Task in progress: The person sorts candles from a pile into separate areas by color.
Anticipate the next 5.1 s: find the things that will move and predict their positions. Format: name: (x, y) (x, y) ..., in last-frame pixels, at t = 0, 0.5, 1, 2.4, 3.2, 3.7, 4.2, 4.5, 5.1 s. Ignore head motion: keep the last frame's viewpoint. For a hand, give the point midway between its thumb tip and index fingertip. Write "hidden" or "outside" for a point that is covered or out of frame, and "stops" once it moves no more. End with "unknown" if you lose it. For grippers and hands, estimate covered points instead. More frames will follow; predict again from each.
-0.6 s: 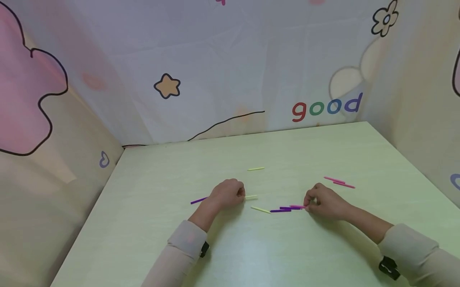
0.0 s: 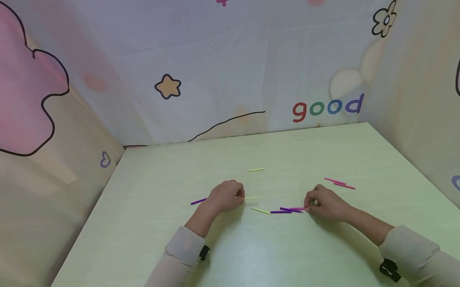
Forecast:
yellow candle: (250, 198) (244, 196) (246, 187) (254, 170) stops
left hand: (243, 195) (239, 194) (241, 186) (249, 172) (248, 171) (248, 171) (250, 171) (252, 175) (258, 185)

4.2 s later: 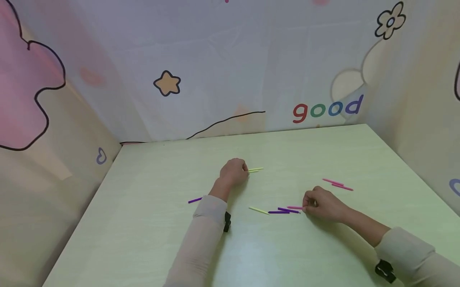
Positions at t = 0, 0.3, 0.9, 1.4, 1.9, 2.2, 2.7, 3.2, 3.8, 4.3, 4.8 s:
left hand: (248, 171) (250, 175) (256, 185) (261, 194) (270, 199) (271, 199) (275, 201) stops

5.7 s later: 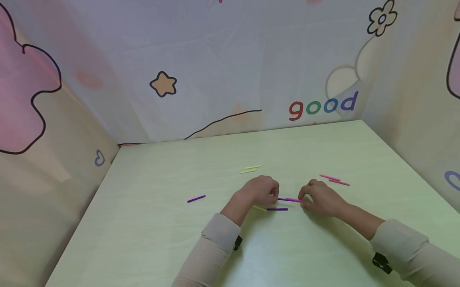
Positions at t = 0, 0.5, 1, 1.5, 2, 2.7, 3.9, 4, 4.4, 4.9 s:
purple candle: (285, 200) (278, 202) (267, 203) (256, 203) (238, 204) (209, 208) (191, 203) stops
left hand: (273, 195) (265, 197) (255, 199) (246, 199) (230, 200) (205, 206) (187, 201) (187, 201) (186, 202) (192, 202)

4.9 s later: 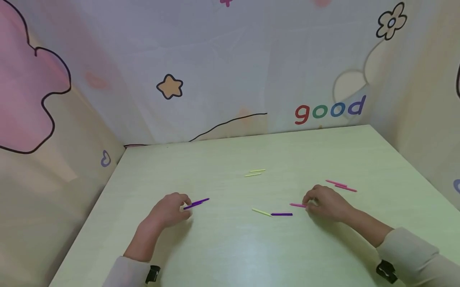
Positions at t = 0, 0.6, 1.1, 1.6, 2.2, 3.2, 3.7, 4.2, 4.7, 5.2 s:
pink candle: (299, 205) (299, 205) (299, 205) (299, 205) (301, 206) (316, 200) (325, 198) (335, 196) (348, 195) (354, 196)
left hand: (196, 205) (217, 205) (234, 205) (248, 204) (256, 204) (257, 205) (252, 208) stops
right hand: (304, 202) (302, 203) (302, 203) (304, 202) (305, 203) (320, 198) (328, 197) (338, 195) (349, 194) (356, 194)

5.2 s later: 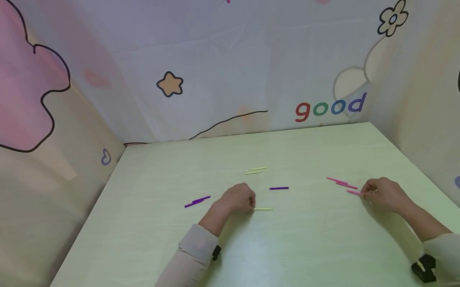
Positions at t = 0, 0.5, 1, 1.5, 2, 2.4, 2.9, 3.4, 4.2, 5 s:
yellow candle: (263, 209) (263, 209) (264, 208) (263, 209) (258, 199) (253, 189) (251, 183) (249, 180) (249, 176) (249, 175)
left hand: (252, 204) (252, 204) (252, 202) (251, 203) (248, 195) (244, 187) (242, 181) (242, 177) stops
right hand: (357, 191) (357, 191) (356, 191) (350, 192) (330, 189) (317, 184) (301, 182) (292, 184) (286, 184) (284, 185)

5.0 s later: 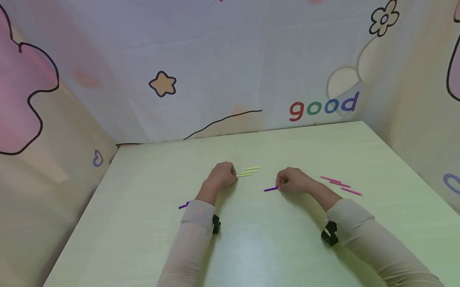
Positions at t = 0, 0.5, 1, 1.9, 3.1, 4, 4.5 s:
purple candle: (272, 189) (272, 189) (273, 188) (273, 188) (277, 188) (267, 191) (256, 196)
left hand: (237, 174) (237, 178) (245, 182) (261, 186) (266, 185) (256, 189) (246, 195)
right hand: (278, 184) (279, 183) (283, 184) (294, 183) (297, 178) (292, 185) (284, 189)

